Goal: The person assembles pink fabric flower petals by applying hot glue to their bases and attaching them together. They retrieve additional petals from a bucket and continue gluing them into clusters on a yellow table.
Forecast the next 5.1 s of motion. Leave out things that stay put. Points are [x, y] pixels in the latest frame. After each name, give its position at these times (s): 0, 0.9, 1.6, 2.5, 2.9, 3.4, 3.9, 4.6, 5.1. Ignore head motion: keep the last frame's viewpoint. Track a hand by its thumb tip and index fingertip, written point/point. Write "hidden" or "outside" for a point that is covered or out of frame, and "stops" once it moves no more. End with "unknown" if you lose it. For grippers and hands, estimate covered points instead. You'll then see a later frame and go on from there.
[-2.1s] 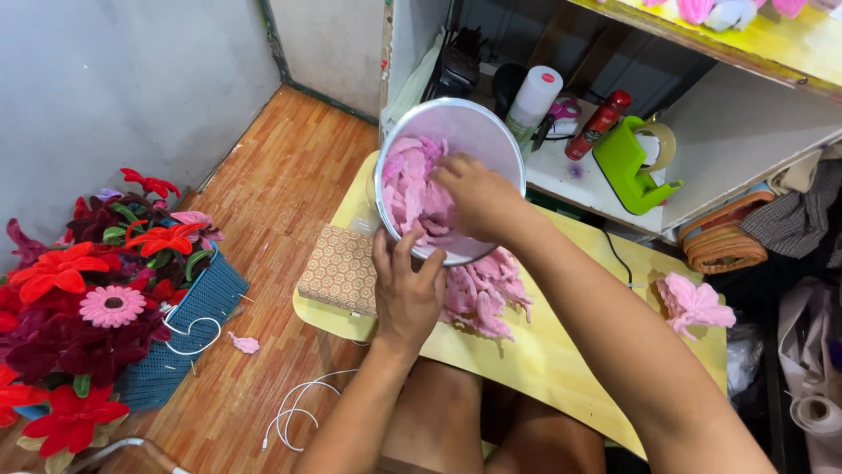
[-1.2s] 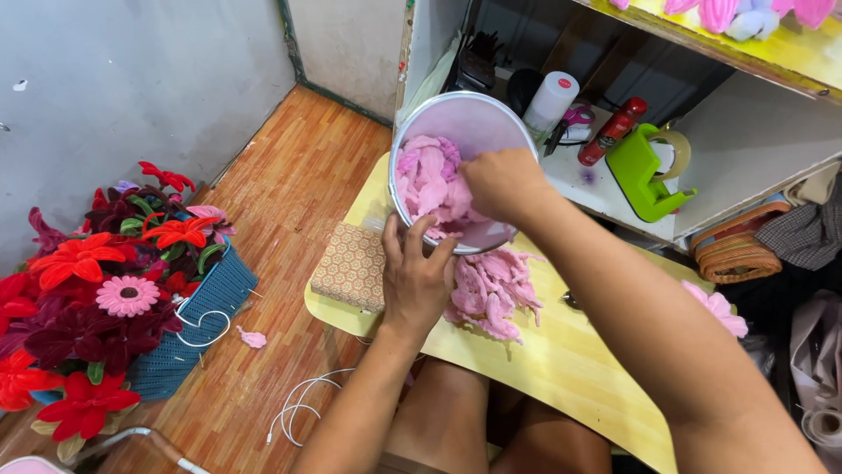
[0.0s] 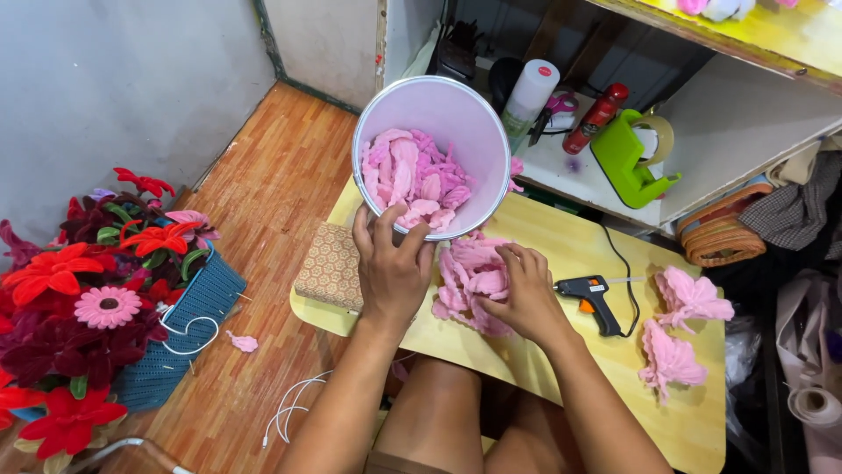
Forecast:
marble-patterned plastic bucket: [432, 159] [445, 179] [443, 175] [442, 177] [441, 176] [437, 172] [430, 166] [438, 170] [449, 179]
large handful of light pink petals: hidden [400, 180] [425, 164] [392, 202] [400, 211] [445, 158] [580, 246] [497, 277] hidden
left hand: [430, 239]/[425, 232] [429, 259]/[429, 255] [429, 257]/[428, 250] [427, 256]/[426, 253] [427, 255]/[426, 253] [428, 251]/[426, 245] [427, 246]/[422, 240] [432, 249]/[429, 244] [437, 263]/[435, 255]
right hand: [480, 304]/[497, 250] [382, 214]/[395, 160] [431, 142]/[427, 143] [389, 216]/[376, 189] [395, 228]/[379, 208] [448, 134]/[449, 113] [604, 237]/[609, 220] [500, 272]/[524, 239] [444, 220]/[435, 192]

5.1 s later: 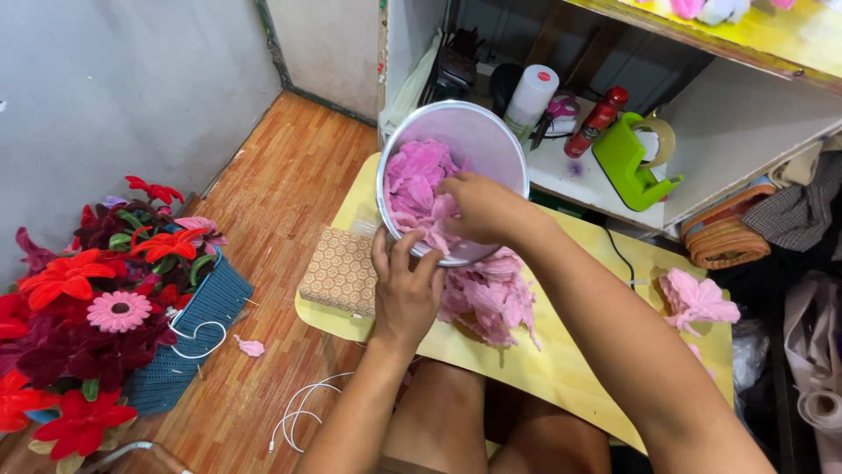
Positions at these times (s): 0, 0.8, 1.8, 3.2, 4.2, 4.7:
marble-patterned plastic bucket: [453, 183] [460, 188] [452, 181] [447, 183] [436, 175] [447, 198]
small bunch of light pink petals: [441, 217] [434, 231] [458, 184] [467, 164] hidden hidden
right hand: [448, 223]/[439, 196] [429, 247]/[422, 215] [461, 187]/[454, 172] [463, 186]/[466, 170] [530, 198]/[543, 192] [429, 245]/[433, 236]

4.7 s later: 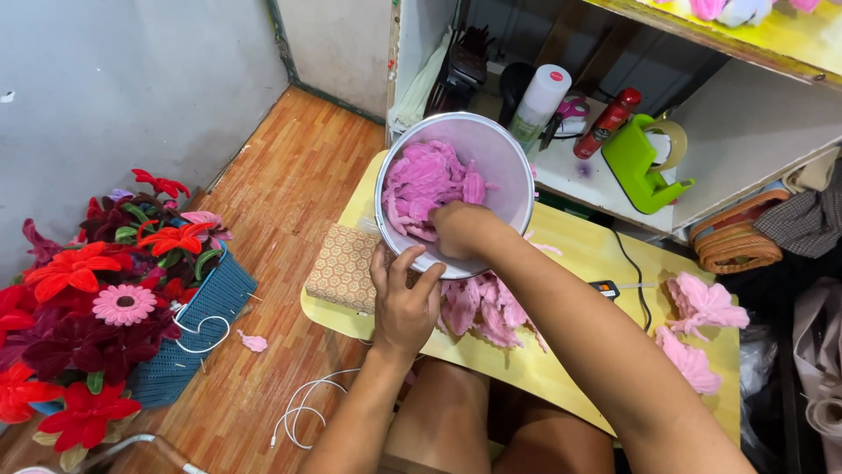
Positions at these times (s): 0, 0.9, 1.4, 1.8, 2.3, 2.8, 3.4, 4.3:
marble-patterned plastic bucket: [454, 195] [451, 188] [459, 194] [456, 193] [451, 181] [423, 150] [456, 195] [448, 193]
small bunch of light pink petals: hidden [434, 165] [403, 202] [399, 208] [450, 180] [469, 281] hidden hidden
left hand: [436, 271]/[441, 269] [430, 267]/[437, 263] [433, 269]/[440, 266] [433, 267]/[440, 266] [431, 260]/[438, 254] [441, 226]/[434, 213] [443, 270]/[445, 269] [432, 267]/[437, 267]
right hand: [434, 242]/[438, 234] [445, 173]/[435, 161] [397, 221]/[402, 212] [395, 234]/[393, 227] [431, 204]/[426, 180] [472, 301]/[473, 259] [446, 236]/[440, 235] [434, 183]/[438, 174]

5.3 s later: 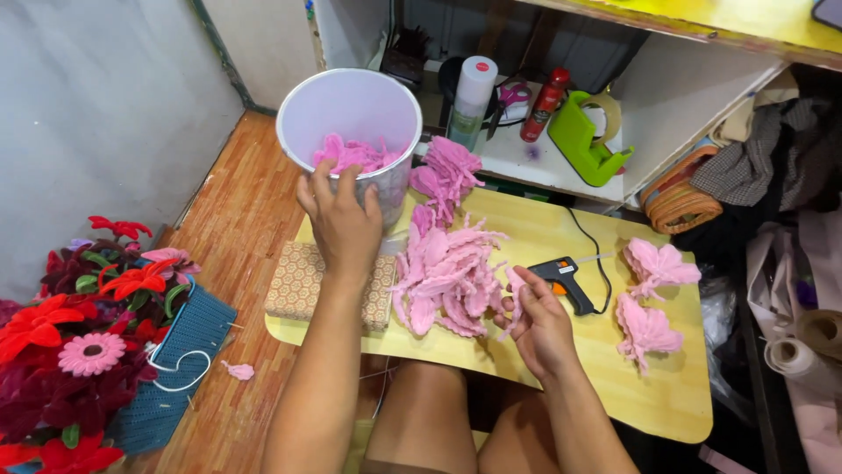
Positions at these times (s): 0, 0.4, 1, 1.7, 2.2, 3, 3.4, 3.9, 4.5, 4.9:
marble-patterned plastic bucket: [353, 142] [351, 162] stops
black hot glue gun: [560, 278] [560, 278] [560, 278] [560, 278] [584, 273] [566, 309] [568, 310] [577, 307] [569, 312] [567, 312]
light pink fabric petal: [517, 295] [515, 331] [510, 371] [491, 332] [479, 305] [501, 308] [486, 310] [487, 304] [508, 305] [512, 305]
left hand: [369, 192]/[359, 173] [506, 314]/[504, 287] [509, 355]/[511, 353] [494, 350]/[495, 347] [488, 327]/[489, 325] [506, 325]/[505, 326] [499, 329]/[499, 324] [486, 325]/[500, 325] [502, 328]/[500, 328] [506, 331]/[506, 329]
right hand: [523, 288]/[518, 270] [503, 327]/[488, 324] [505, 370]/[493, 374] [560, 312]/[583, 294] [581, 300]/[591, 282] [547, 321]/[563, 309] [545, 322]/[561, 310] [548, 318]/[565, 309] stops

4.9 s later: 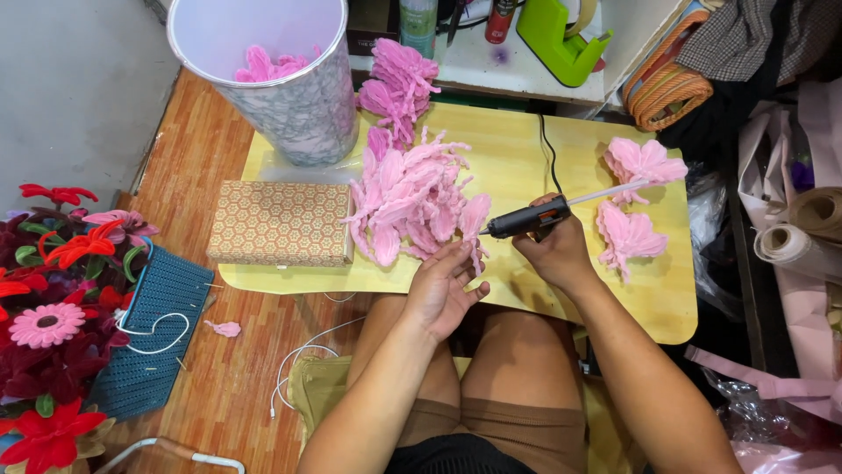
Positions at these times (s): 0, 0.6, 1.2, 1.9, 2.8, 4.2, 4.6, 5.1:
black hot glue gun: [533, 219] [536, 213] [523, 198] stops
light pink fabric petal: [474, 220] [474, 222] [410, 217] [340, 227] [402, 161] [375, 176] [365, 191] [413, 229]
light pink fabric petal: hidden hidden hidden hidden [423, 263] [409, 283] [437, 253] [449, 242]
left hand: [470, 248]/[470, 247] [466, 248]/[471, 245] [408, 249]/[409, 241] [347, 256]/[353, 251] [407, 198]/[412, 199] [380, 205]/[385, 207] [382, 224]/[387, 223] [415, 262]/[418, 255]
right hand: [519, 236]/[531, 218] [525, 232]/[533, 218] [516, 223]/[546, 202] [422, 216]/[408, 202] [428, 265]/[430, 280] [414, 287]/[414, 285] [433, 248]/[444, 228] [462, 226]/[463, 215]

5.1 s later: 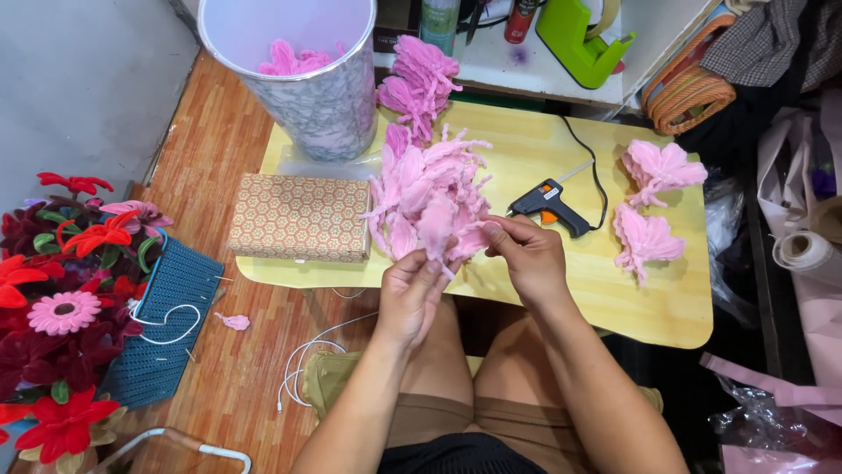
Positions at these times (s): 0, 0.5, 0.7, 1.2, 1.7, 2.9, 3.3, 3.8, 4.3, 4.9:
light pink fabric petal: [437, 225] [440, 220] [437, 220] [440, 227] [450, 224] [449, 221] [442, 215] [458, 227] [466, 227] [458, 230]
light pink fabric petal: [471, 240] [476, 231] [472, 233] [485, 236] [476, 249] [474, 254] [476, 241] [491, 235] [497, 233] [491, 236]
left hand: [438, 258]/[441, 252] [441, 254]/[445, 246] [437, 251]/[442, 244] [435, 256]/[442, 252] [442, 253]/[444, 250] [445, 252]/[448, 252] [444, 245]/[448, 246] [453, 259]/[456, 256] [464, 262]/[466, 252] [455, 258]/[464, 259]
right hand: [485, 224]/[485, 214] [477, 238]/[484, 210] [474, 246]/[472, 224] [483, 251]/[482, 234] [476, 257]/[468, 239] [487, 245]/[471, 232] [484, 247]/[483, 220] [495, 239]/[488, 235] [495, 238]/[490, 235] [486, 242]/[485, 238]

